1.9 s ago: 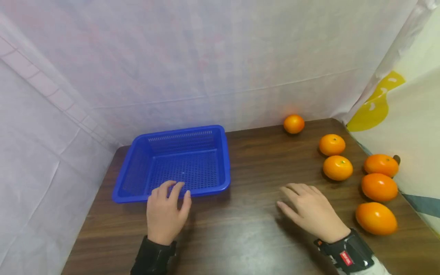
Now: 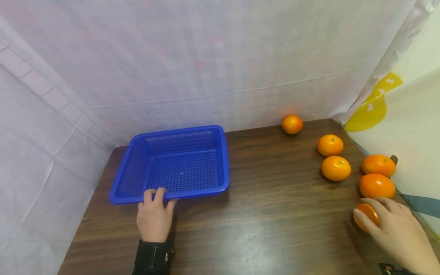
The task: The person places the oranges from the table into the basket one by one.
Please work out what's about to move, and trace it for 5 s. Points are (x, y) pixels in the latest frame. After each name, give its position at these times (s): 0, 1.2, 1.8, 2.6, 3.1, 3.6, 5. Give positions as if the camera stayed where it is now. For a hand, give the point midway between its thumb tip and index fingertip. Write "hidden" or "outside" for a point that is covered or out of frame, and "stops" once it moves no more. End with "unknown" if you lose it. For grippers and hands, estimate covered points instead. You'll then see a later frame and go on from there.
orange: (373, 219) (372, 218) (371, 217) (369, 213) (360, 207) (347, 199) (303, 182)
right hand: (354, 206) (360, 203) (359, 204) (357, 202) (347, 199) (336, 192) (292, 176)

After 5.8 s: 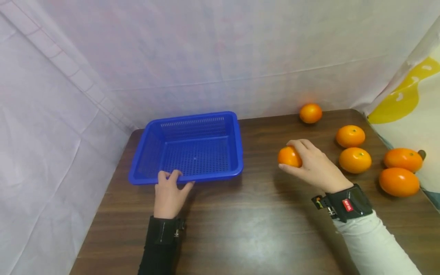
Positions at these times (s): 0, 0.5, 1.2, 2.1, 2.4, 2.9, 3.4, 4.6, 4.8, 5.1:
orange: (291, 158) (285, 157) (272, 153) (255, 153) (251, 153) (243, 151) (234, 152) (221, 159) (219, 160) (217, 160)
right hand: (280, 154) (275, 155) (264, 151) (245, 152) (241, 152) (234, 151) (225, 152) (213, 160) (211, 161) (208, 162)

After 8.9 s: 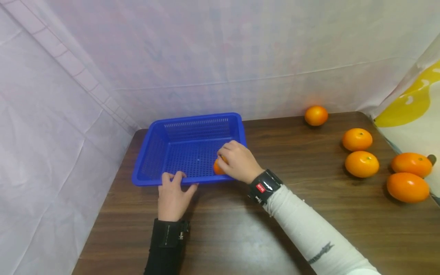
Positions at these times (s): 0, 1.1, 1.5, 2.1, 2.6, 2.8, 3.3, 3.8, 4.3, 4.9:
right hand: (217, 157) (236, 160) (244, 161) (256, 163) (270, 163) (276, 163) (292, 161) (305, 161) (316, 161) (330, 160)

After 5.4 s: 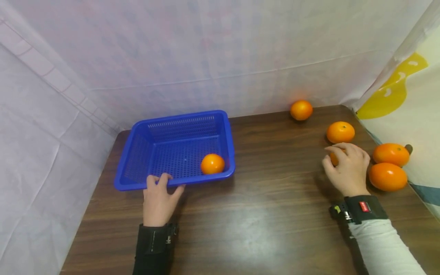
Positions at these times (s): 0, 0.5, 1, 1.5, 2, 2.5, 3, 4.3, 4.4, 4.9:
orange: (345, 157) (346, 157) (345, 155) (345, 154) (344, 155) (344, 154) (344, 154) (335, 152) (333, 152) (323, 152)
right hand: (324, 153) (331, 152) (333, 151) (330, 149) (330, 149) (329, 150) (330, 151) (321, 149) (318, 149) (309, 149)

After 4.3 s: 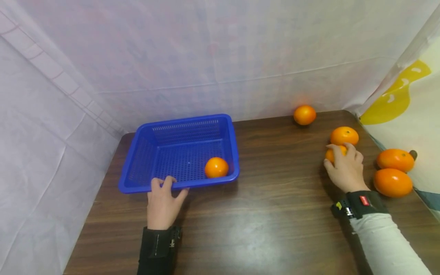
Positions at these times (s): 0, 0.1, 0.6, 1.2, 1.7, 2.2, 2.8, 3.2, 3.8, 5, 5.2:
orange: (339, 157) (337, 157) (327, 156) (309, 153) (297, 148) (290, 147) (278, 148) (272, 147) (264, 145) (246, 134) (242, 133)
right hand: (324, 153) (322, 153) (313, 153) (296, 150) (285, 148) (278, 147) (267, 149) (261, 147) (252, 145) (234, 137) (230, 135)

